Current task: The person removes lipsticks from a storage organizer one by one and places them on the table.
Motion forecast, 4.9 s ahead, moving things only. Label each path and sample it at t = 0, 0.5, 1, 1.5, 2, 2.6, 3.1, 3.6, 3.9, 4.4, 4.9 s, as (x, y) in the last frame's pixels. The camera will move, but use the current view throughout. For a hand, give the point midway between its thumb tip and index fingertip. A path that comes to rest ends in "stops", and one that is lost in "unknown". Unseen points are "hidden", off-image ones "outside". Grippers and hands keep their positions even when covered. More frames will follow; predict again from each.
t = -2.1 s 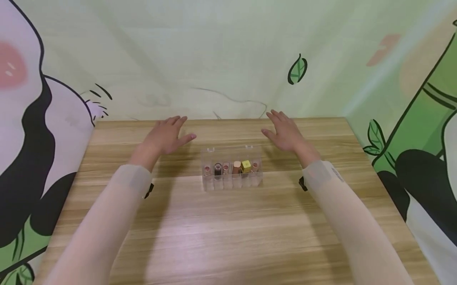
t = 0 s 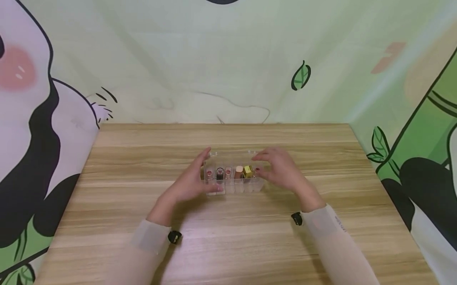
slim clear lipstick with pink top: (256, 173) (256, 173) (256, 172) (255, 171) (256, 168) (258, 165) (260, 161) (268, 154) (271, 152) (275, 152) (273, 155)
right hand: (250, 165) (248, 166) (249, 167) (249, 167) (250, 162) (252, 160) (256, 155) (264, 149) (268, 147) (271, 147) (268, 150)

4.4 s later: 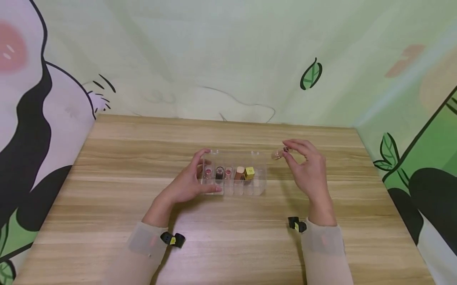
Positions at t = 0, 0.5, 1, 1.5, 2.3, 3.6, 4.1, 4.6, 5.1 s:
slim clear lipstick with pink top: (281, 154) (278, 157) (272, 162) (271, 164) stops
right hand: (276, 148) (273, 151) (267, 155) (265, 156) (264, 157) (261, 155) (253, 160) (249, 164) (246, 167)

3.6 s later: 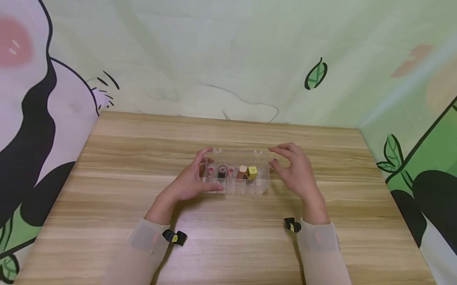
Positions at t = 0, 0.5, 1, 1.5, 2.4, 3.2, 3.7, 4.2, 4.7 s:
right hand: (264, 155) (256, 159) (252, 163) (249, 166) (245, 168) (246, 166) (248, 165) (250, 163) (253, 160)

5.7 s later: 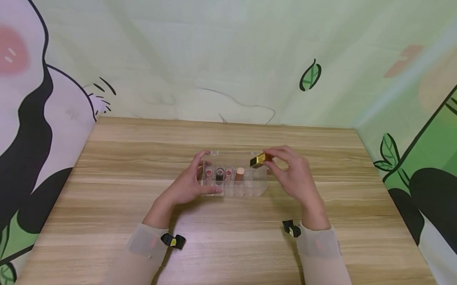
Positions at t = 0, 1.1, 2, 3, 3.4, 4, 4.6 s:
gold and black square lipstick: (261, 160) (271, 153) (282, 149) (288, 149) (290, 150) (290, 152) (287, 158)
right hand: (258, 157) (271, 151) (281, 148) (286, 148) (287, 148) (287, 150) (282, 153)

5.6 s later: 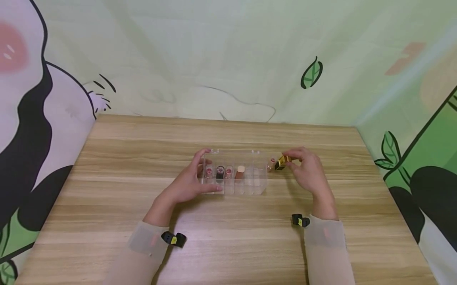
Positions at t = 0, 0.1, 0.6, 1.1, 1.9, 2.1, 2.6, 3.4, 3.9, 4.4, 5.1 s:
right hand: (278, 157) (278, 157) (276, 159) (275, 158) (276, 156) (276, 156) (271, 155) (258, 159) (250, 162) (247, 164) (239, 167)

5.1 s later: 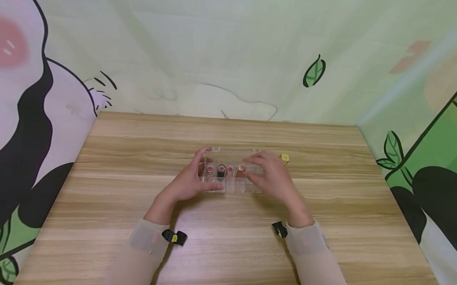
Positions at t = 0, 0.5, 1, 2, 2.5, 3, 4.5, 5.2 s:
tan brown lipstick: (241, 171) (241, 171) (241, 171) (241, 170) (243, 169) (245, 167) (261, 159) (274, 154)
right hand: (241, 166) (235, 167) (235, 166) (236, 165) (239, 164) (242, 160) (262, 151) (276, 147)

